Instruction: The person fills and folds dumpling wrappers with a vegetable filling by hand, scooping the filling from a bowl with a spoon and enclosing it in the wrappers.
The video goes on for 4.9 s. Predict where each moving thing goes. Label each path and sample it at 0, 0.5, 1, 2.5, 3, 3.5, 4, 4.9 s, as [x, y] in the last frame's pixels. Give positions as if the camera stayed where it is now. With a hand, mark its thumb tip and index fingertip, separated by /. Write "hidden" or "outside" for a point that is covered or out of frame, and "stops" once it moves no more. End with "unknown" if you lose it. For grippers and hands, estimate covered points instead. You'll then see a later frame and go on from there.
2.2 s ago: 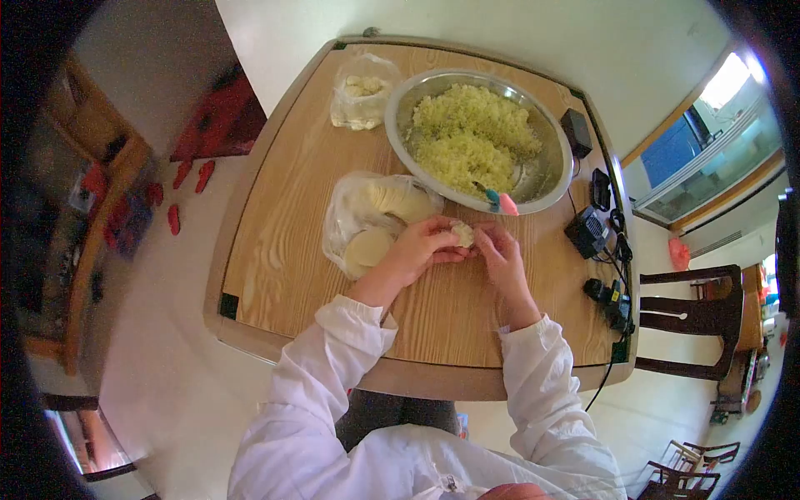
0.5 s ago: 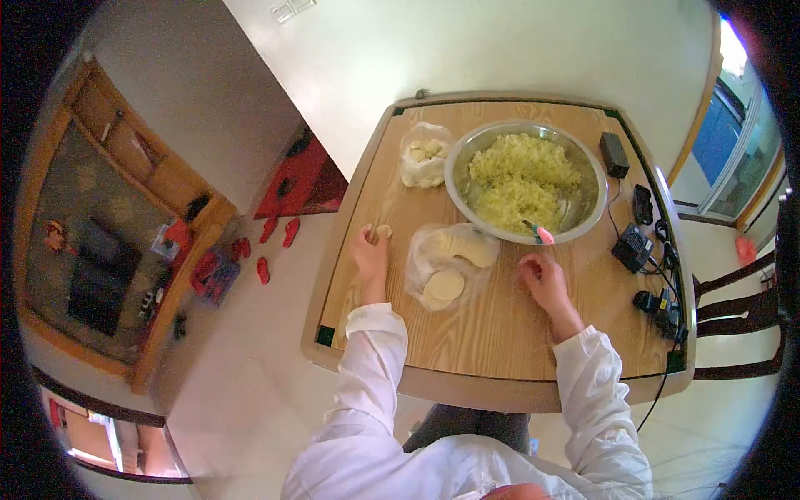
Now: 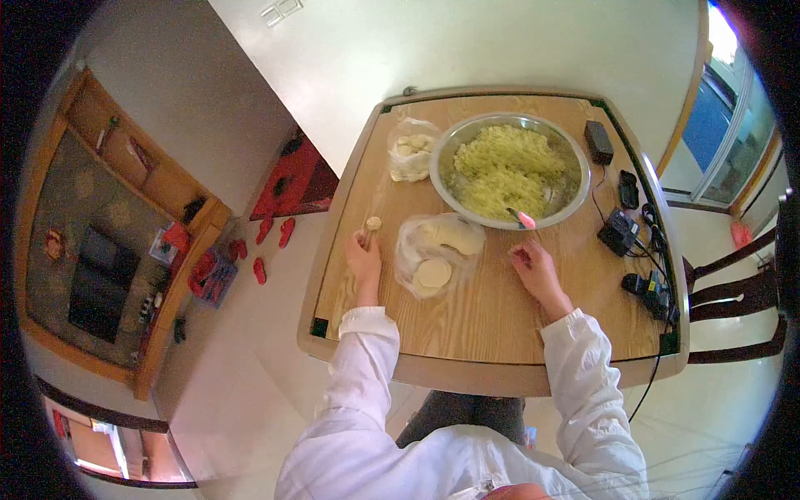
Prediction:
round dumpling wrapper: [432, 272] [432, 272] [432, 272] [497, 266] [503, 269] [504, 274] [502, 279] [498, 260]
left hand: [373, 237]/[361, 232] [398, 306]/[395, 307] [437, 286]/[435, 278] [491, 261]/[491, 258] [496, 264]/[497, 265] [498, 271]/[500, 266] [500, 266]/[502, 266] [498, 254]/[499, 256]
right hand: [516, 257]/[514, 252] [516, 264]/[518, 257] [517, 264]/[516, 262] [500, 262]/[503, 258] [503, 264]/[504, 267] [504, 269]/[510, 268] [506, 269]/[513, 268] [503, 256]/[505, 253]

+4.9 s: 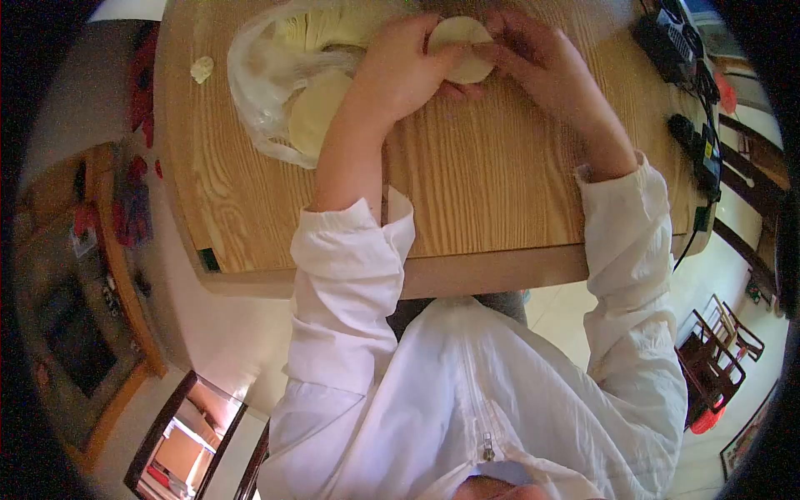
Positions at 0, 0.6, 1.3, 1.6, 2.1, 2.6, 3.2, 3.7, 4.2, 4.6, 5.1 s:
round dumpling wrapper: [460, 50] [473, 59] [502, 84] [481, 59] [491, 70] [488, 72] [499, 75] [496, 74] stops
left hand: [473, 43]/[472, 47] [476, 52]/[462, 52] [508, 46]/[511, 62] [472, 34]/[474, 47] [486, 41]/[489, 49] [488, 46]/[476, 51] [484, 45]/[482, 55] [480, 45]/[473, 54] [478, 36]/[478, 42] [470, 32]/[473, 38] [479, 38]/[475, 47]
right hand: [485, 46]/[486, 40] [498, 55]/[491, 46] [520, 47]/[522, 43] [490, 35]/[498, 35] [503, 40]/[506, 37] [508, 44]/[507, 42] [510, 46]/[512, 49] [509, 45]/[517, 50] [507, 40]/[508, 36] stops

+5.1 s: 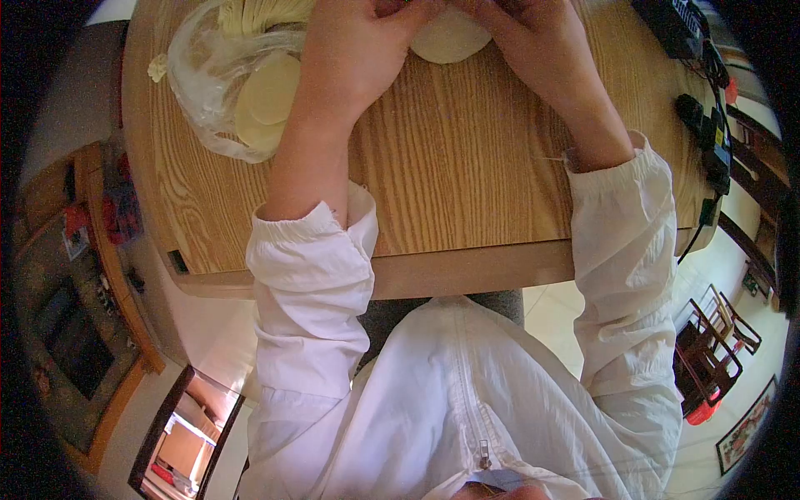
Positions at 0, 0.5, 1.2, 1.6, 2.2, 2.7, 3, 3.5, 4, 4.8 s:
round dumpling wrapper: [450, 32] [450, 31] [452, 33] [450, 31] [455, 36] [439, 16] [441, 21] [440, 25] [445, 26] [448, 18]
left hand: outside/[424, 8] outside outside outside/[433, 1] outside/[434, 12] outside outside outside/[426, 9] outside outside/[430, 4]

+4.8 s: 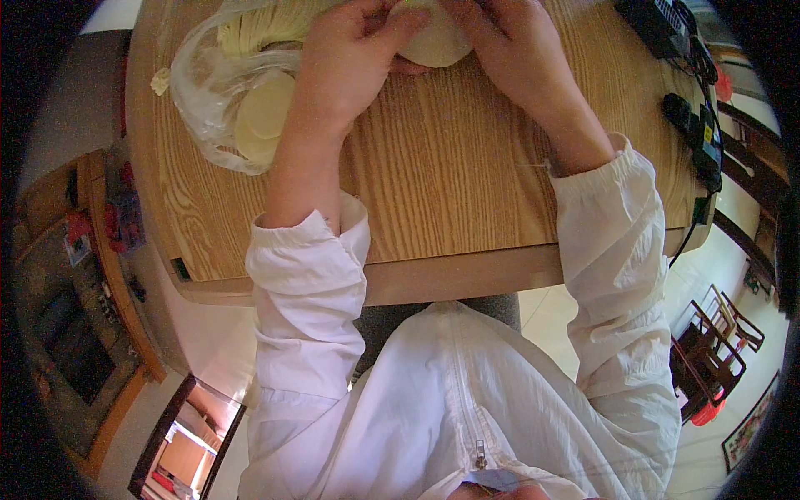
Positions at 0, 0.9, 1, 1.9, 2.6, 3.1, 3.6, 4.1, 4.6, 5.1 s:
round dumpling wrapper: [435, 32] [426, 40] [428, 41] [427, 36] [429, 30] [421, 30] [423, 29] [422, 14] [423, 16] [425, 23]
left hand: [414, 5]/[418, 19] [405, 7]/[406, 23] [405, 9]/[404, 26] [404, 9]/[407, 23] [415, 7]/[417, 21] [411, 9]/[406, 17] [412, 11]/[403, 20] [416, 9]/[416, 11] [423, 20]/[422, 15] outside/[412, 10]
right hand: outside outside/[436, 0] outside/[434, 4] [441, 5]/[442, 7] outside [440, 2]/[442, 1] [443, 4]/[450, 7] [446, 14]/outside [444, 11]/outside [442, 4]/outside

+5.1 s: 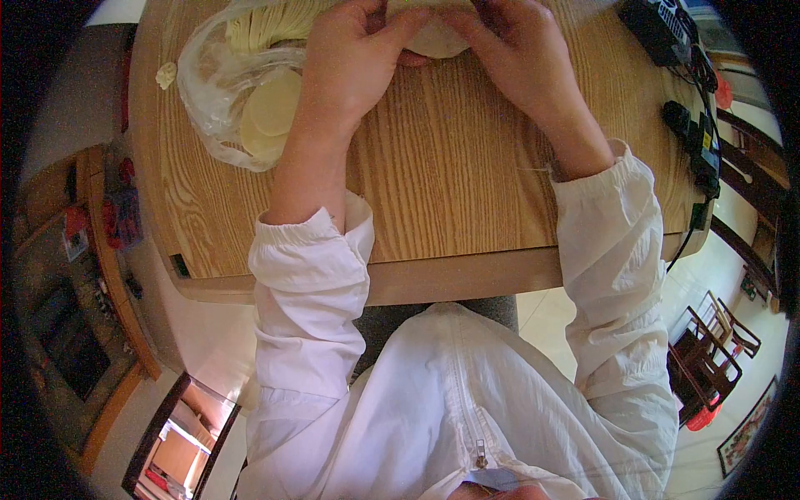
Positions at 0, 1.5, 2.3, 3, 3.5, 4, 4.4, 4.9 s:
round dumpling wrapper: [435, 25] [440, 40] [438, 39] [444, 51] [442, 48] [442, 56] [445, 58] [444, 46]
left hand: [422, 2]/[422, 12] [422, 9]/[426, 24] [420, 11]/[422, 24] [426, 13]/[425, 28] [420, 14]/[419, 28] [422, 12]/[423, 19] [425, 14]/[424, 23] [424, 8]/[429, 18]
right hand: [452, 7]/outside [454, 6]/[454, 9] [452, 11]/[456, 14] [456, 9]/[455, 14] [455, 10]/[455, 12] [456, 13]/[453, 14] [457, 12]/[459, 11] [459, 6]/[457, 5]

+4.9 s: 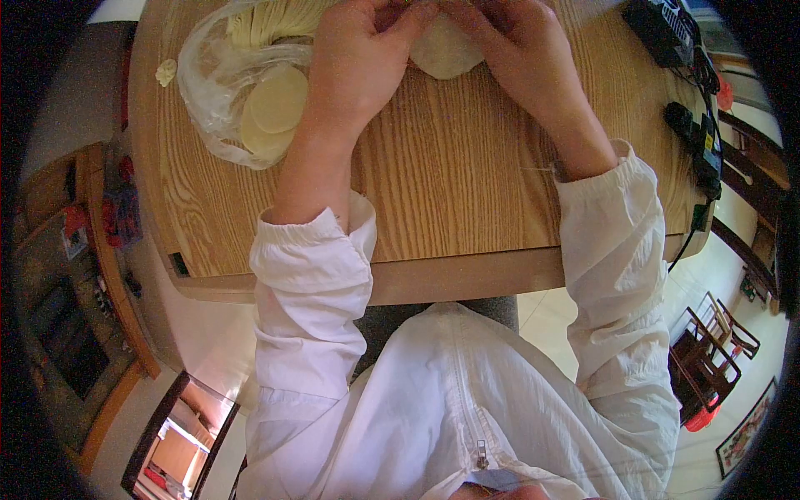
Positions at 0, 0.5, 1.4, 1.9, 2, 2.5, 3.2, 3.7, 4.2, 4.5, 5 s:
round dumpling wrapper: [445, 43] [448, 53] [449, 54] [450, 55] [448, 52] [447, 43] [450, 50] [444, 36] [449, 42] [448, 38] [447, 25]
left hand: [425, 4]/[430, 14] [424, 9]/[426, 16] [429, 6]/[429, 16] [429, 10]/[429, 19] [425, 8]/[425, 16] [428, 2]/[427, 10] [437, 13]/[434, 22] outside/[424, 3] [437, 15]/[434, 19] [442, 6]/[440, 10] [448, 9]/[452, 20]

